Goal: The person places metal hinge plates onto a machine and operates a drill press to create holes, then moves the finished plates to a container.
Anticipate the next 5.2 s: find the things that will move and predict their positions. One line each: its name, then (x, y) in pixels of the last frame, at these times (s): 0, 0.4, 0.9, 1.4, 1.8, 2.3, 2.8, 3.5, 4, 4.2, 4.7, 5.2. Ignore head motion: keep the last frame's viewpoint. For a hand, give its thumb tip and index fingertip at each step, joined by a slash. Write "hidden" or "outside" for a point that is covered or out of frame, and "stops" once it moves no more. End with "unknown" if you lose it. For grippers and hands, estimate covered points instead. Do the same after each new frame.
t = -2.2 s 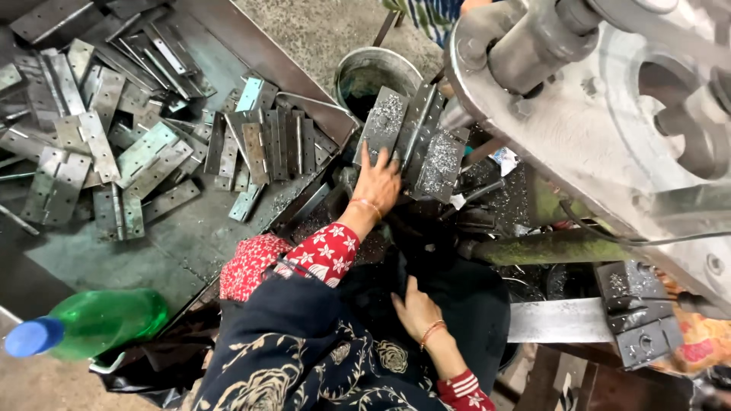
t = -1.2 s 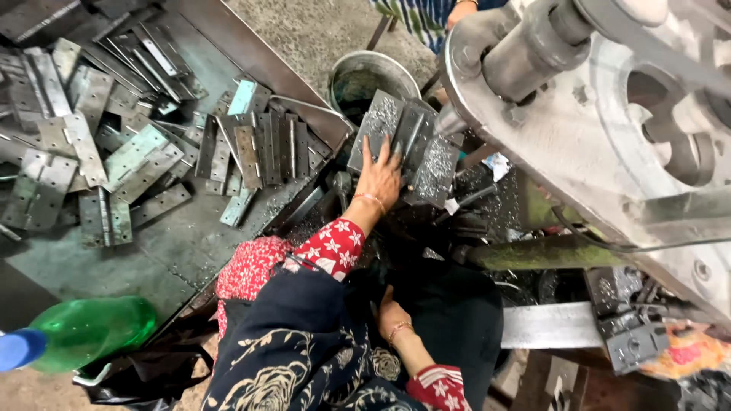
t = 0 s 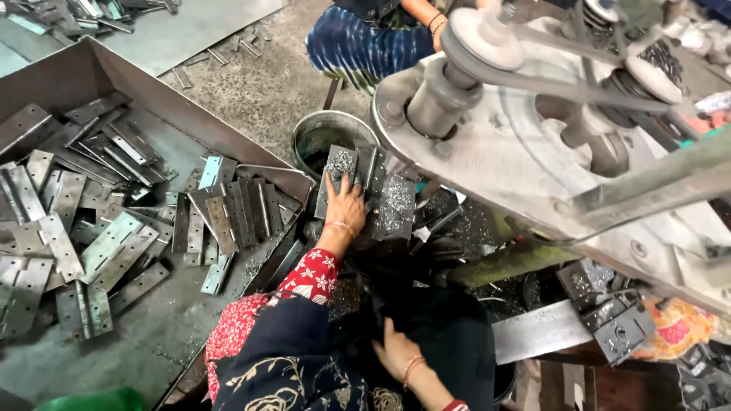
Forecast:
dark steel hinge: (370, 171) (375, 203) (368, 230) (371, 205) (369, 207) (371, 195) (373, 193) (376, 187) (370, 182) (372, 178) (377, 168) (375, 163)
cloth-wrapped lever handle: (378, 314) (388, 305) (385, 305) (414, 240) (376, 244) (383, 302) (375, 309) (378, 311) (371, 321) (371, 315) (374, 314) (377, 312)
left hand: (368, 205)/(360, 193) (366, 243)/(359, 242) (365, 237)/(365, 227) (365, 212)/(363, 202) (351, 223)/(350, 201) (357, 227)/(358, 218) (358, 225)/(356, 217) (364, 232)/(362, 221) (365, 222)/(362, 207) (367, 220)/(362, 207) (373, 201)/(367, 192) (369, 201)/(363, 192)
right hand: (375, 343)/(388, 321) (385, 330)/(400, 307) (384, 326)/(399, 306) (404, 244)/(411, 229) (377, 248)/(373, 229) (379, 328)/(394, 307) (373, 332)/(390, 309) (375, 335)/(390, 310) (372, 344)/(384, 313) (373, 339)/(384, 311) (377, 342)/(390, 311) (381, 344)/(393, 310)

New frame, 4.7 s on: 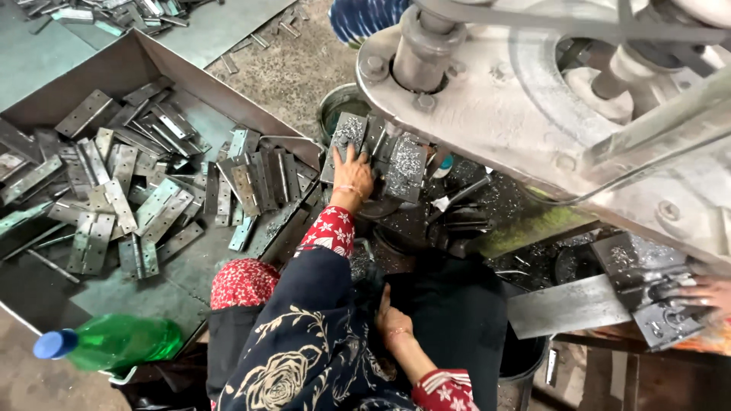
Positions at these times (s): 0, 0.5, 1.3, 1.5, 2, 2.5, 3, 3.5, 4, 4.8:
dark steel hinge: (378, 144) (376, 139) (371, 131) stops
cloth-wrapped lever handle: (376, 285) (378, 283) (368, 266) (365, 263) (362, 261) (365, 248) (366, 240) (363, 247) (365, 251) (388, 216)
left hand: (368, 173)/(364, 166) (364, 173)/(360, 165) (293, 200)/(283, 191) (318, 209)/(309, 203) (332, 215)/(329, 223) (336, 210)/(333, 221) (340, 205)/(338, 216) (333, 206)/(327, 211) (331, 215)/(325, 208) (344, 224)/(345, 226)
right hand: (377, 312)/(392, 283) (381, 314)/(394, 283) (371, 291)/(383, 265) (369, 287)/(381, 261) (363, 283)/(376, 258) (372, 267)/(376, 243) (374, 256)/(376, 232) (367, 267)/(378, 240) (366, 271)/(380, 239) (364, 204)/(361, 197)

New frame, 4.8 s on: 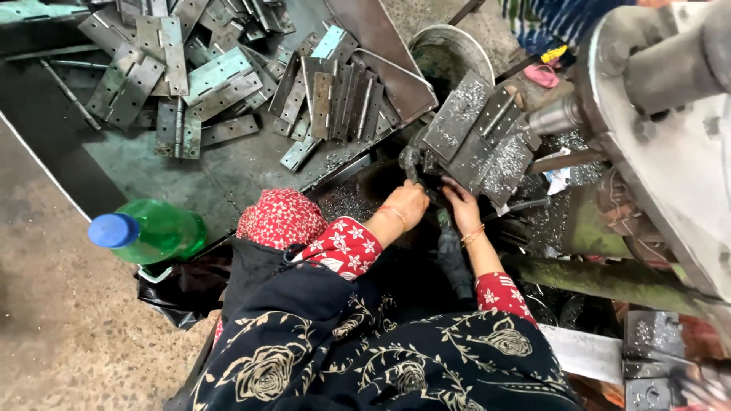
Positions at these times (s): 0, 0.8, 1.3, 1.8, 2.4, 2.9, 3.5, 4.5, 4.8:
left hand: (421, 203)/(418, 204) (423, 206)/(423, 206) (416, 188)/(417, 180) (420, 182)/(421, 174) (425, 181)/(426, 172) stops
right hand: (445, 190)/(443, 179) (430, 173)/(434, 164) (437, 178)/(437, 167) (428, 174)/(431, 168) stops

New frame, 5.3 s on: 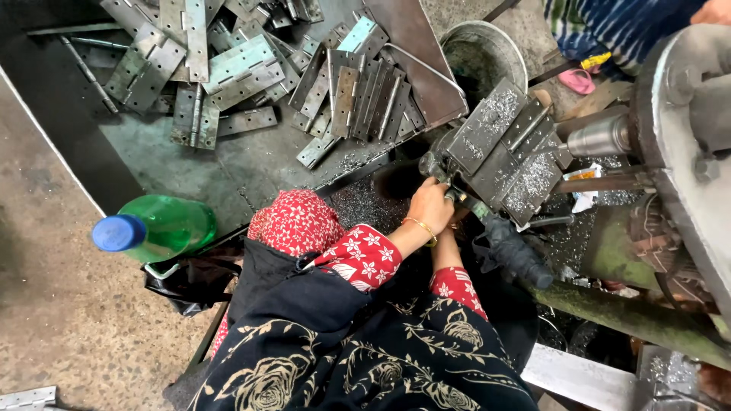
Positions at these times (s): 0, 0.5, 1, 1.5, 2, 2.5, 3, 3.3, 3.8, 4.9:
cloth-wrapped lever handle: (515, 252) (515, 252) (515, 252) (515, 252) (518, 263) (527, 276) (532, 297) (545, 306) (568, 327) (603, 369)
folded bluish steel hinge: (316, 150) (316, 150) (316, 150) (316, 150) (329, 145) (328, 151) (320, 176) (311, 188) (314, 198) (477, 220)
left hand: (448, 196)/(448, 187) (448, 196)/(449, 188) (449, 201)/(446, 194) (402, 159)/(399, 153) (321, 155)/(321, 133) (320, 173)/(317, 150) (294, 190)/(299, 167) (294, 204)/(291, 190) (293, 205)/(291, 185) (438, 235)/(459, 222)
right hand: (446, 182)/(449, 177) (443, 184)/(445, 179) (443, 211)/(447, 203) (557, 321)/(562, 321) (511, 290)/(531, 269) (510, 296)/(526, 279) (513, 301)/(527, 286) (510, 303)/(524, 289) (505, 308)/(518, 296) (491, 324)/(498, 316)

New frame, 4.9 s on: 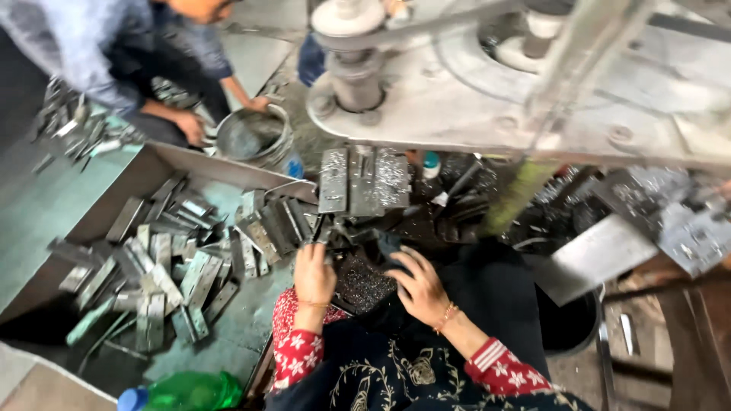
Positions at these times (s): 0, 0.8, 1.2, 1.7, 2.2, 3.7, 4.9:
cloth-wrapped lever handle: (392, 250) (385, 259) (386, 262) (398, 258) (392, 232) stops
folded bluish steel hinge: (316, 235) (225, 259) (226, 249) stops
left hand: (323, 262)/(323, 243) (265, 270)/(254, 253) (259, 266)/(244, 255) (242, 270)/(231, 263) (253, 270)/(247, 255) (258, 265)/(255, 254) (260, 264)/(253, 248)
right hand: (400, 283)/(391, 274) (398, 294)/(387, 276) (398, 293)/(389, 276) (412, 288)/(430, 256) (394, 314)/(382, 305) (386, 274)/(389, 258) (388, 295)/(381, 279)

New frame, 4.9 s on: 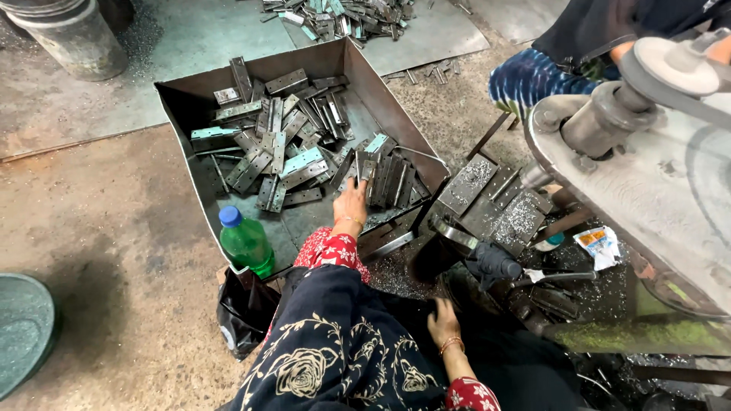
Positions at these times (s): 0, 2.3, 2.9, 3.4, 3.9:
folded bluish steel hinge: (342, 171) (342, 168) (347, 176) (356, 175) (358, 172)
left hand: (356, 201)/(361, 185) (354, 200)/(355, 199) (358, 200)/(358, 201) (359, 204)/(358, 205) (359, 197)/(358, 196)
right hand: (430, 312)/(434, 294) (383, 396)/(339, 355) (405, 322)/(393, 291) (425, 336)/(423, 319) (418, 341)/(414, 321)

